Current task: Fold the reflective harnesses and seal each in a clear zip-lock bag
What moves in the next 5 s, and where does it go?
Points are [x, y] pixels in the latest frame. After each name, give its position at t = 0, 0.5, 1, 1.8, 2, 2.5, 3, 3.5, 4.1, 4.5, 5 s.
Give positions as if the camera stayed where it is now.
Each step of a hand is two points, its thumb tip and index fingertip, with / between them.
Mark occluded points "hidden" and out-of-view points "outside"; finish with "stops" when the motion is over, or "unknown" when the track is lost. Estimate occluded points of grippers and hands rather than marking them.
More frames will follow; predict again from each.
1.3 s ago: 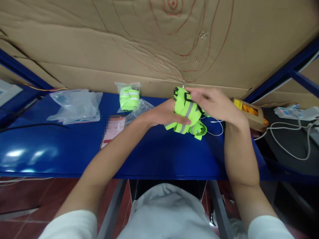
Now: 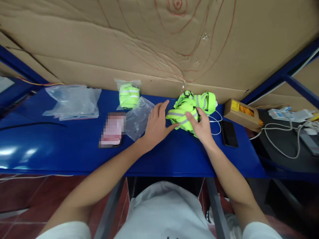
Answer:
neon reflective harness with black buckles: [182, 117] [181, 117] [183, 120] [191, 113] [185, 116] [180, 122] [179, 123] [178, 124] [178, 130] [179, 131] [177, 129]
clear zip-lock bag: [138, 119] [138, 119] [138, 119] [165, 121] [163, 123] [160, 127] [159, 127] [159, 128] [156, 135] [156, 135] [155, 133]
left hand: [178, 124]/[169, 104] [179, 119]/[177, 110] [176, 124]/[176, 107] [177, 132]/[175, 100] [179, 135]/[176, 100] [180, 141]/[180, 107] [181, 140]/[183, 112] [182, 139]/[176, 103] [181, 146]/[183, 113] [181, 147]/[183, 112] [179, 142]/[182, 111]
right hand: [185, 113]/[189, 110] [181, 114]/[184, 112] [176, 130]/[175, 116] [186, 119]/[200, 99] [185, 126]/[187, 106] [191, 125]/[180, 111] [186, 127]/[180, 111] [182, 132]/[177, 113] [178, 138]/[170, 126] [182, 128]/[176, 128] [177, 131]/[172, 128]

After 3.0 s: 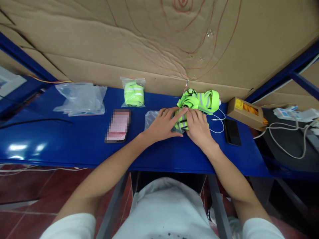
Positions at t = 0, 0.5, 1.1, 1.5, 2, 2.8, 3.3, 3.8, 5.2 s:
neon reflective harness with black buckles: [182, 120] [182, 120] [182, 127] [182, 128] [180, 125] [181, 127] [182, 125] [180, 126] [177, 125]
clear zip-lock bag: [162, 123] [163, 124] [160, 131] [160, 131] [159, 129] [158, 128] [159, 128] [160, 126] [164, 125]
left hand: [184, 137]/[187, 109] [185, 136]/[180, 100] [184, 142]/[187, 110] [184, 143]/[186, 109] [182, 139]/[186, 108] [181, 138]/[190, 112] [183, 136]/[190, 111] [178, 139]/[187, 109] [184, 133]/[186, 109]
right hand: [189, 124]/[184, 108] [185, 129]/[181, 110] [181, 135]/[173, 123] [185, 124]/[180, 125] [181, 128]/[175, 124] [178, 127]/[176, 119] [179, 124]/[178, 115] [177, 124]/[178, 118] [185, 121]/[182, 117]

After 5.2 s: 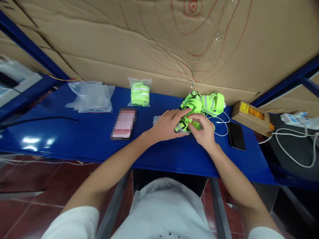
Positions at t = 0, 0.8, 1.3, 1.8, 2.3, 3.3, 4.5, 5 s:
neon reflective harness with black buckles: [181, 125] [167, 135] [171, 140] [172, 137] [172, 135] [174, 134] [174, 143] [175, 143]
clear zip-lock bag: [168, 125] [166, 134] [171, 138] [172, 134] [173, 131] [175, 130] [175, 140] [176, 140]
left hand: [188, 134]/[190, 110] [185, 139]/[190, 104] [185, 132]/[186, 129] [179, 119]/[182, 120] [178, 112]/[181, 116] [184, 120]/[184, 115] [187, 126]/[187, 125] [182, 116]/[182, 123]
right hand: [189, 122]/[187, 118] [177, 128]/[172, 127] [182, 125]/[180, 127] [187, 123]/[186, 123] [193, 123]/[194, 119] [192, 122]/[194, 126] [187, 128]/[190, 130] [187, 125]/[188, 129]

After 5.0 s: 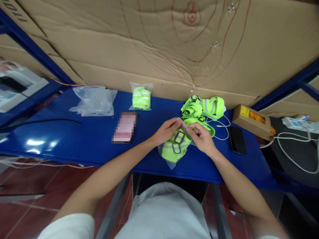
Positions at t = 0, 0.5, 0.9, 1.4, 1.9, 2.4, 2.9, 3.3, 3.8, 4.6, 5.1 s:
neon reflective harness with black buckles: [175, 147] [175, 147] [175, 146] [176, 145] [185, 131] [165, 101] stops
clear zip-lock bag: [175, 144] [176, 144] [175, 145] [176, 144] [187, 131] [166, 100] stops
clear zip-lock bag: hidden hidden hidden hidden hidden hidden [100, 91] [106, 76] [187, 110] [175, 113] [185, 120]
pile of clear zip-lock bags: [95, 102] [95, 102] [95, 102] [95, 102] [95, 102] [95, 102] [95, 96] [101, 102] stops
left hand: [182, 121]/[182, 127] [184, 123]/[183, 127] [184, 123]/[184, 128] [182, 119]/[181, 117] [182, 139]/[175, 114] [147, 101]/[138, 86] [102, 99]/[88, 87] [110, 92]/[96, 77] [165, 120]/[178, 117] [159, 101]/[153, 103] [172, 122]/[173, 113]
right hand: [187, 129]/[188, 133] [186, 130]/[187, 132] [186, 129]/[186, 131] [188, 128]/[188, 130] [208, 117]/[200, 121] [206, 119]/[200, 123] [196, 125]/[191, 128] [194, 124]/[189, 126] [203, 116]/[199, 117] [197, 120]/[195, 123] [207, 114]/[202, 116]

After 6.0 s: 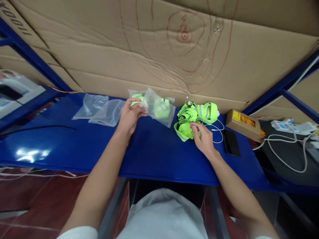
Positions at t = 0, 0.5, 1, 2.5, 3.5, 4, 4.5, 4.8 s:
clear zip-lock bag: [159, 108] [152, 115] [149, 136] stops
neon reflective harness with grey stripes: [187, 131] [187, 131] [201, 124] [183, 128] [185, 133] [193, 127] [190, 134] [192, 132]
left hand: [146, 109]/[140, 102] [140, 118]/[134, 108] [146, 145]/[143, 137] [168, 128]/[178, 124] [182, 134]/[180, 119] [174, 123]/[171, 120] [187, 142]/[187, 122] [182, 140]/[186, 129]
right hand: [193, 128]/[189, 125] [183, 144]/[184, 129] [203, 121]/[203, 118] [186, 134]/[185, 124] [188, 130]/[192, 122] [197, 125]/[205, 120] [199, 123]/[198, 117] [198, 124]/[200, 119]

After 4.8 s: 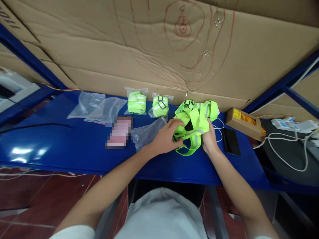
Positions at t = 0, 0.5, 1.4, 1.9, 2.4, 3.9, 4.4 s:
neon reflective harness with grey stripes: [191, 131] [187, 138] [181, 137] [180, 135] [182, 139] [177, 133] [178, 133]
left hand: [181, 139]/[185, 127] [165, 118]/[168, 117] [182, 133]/[182, 129] [176, 123]/[176, 120] [176, 127]/[178, 127] [188, 139]/[189, 130] [187, 139]/[188, 133]
right hand: [198, 123]/[200, 117] [201, 119]/[199, 124] [198, 119]/[191, 122] [188, 131]/[192, 116] [206, 124]/[203, 118] [196, 133]/[189, 133] [194, 133]/[189, 136]

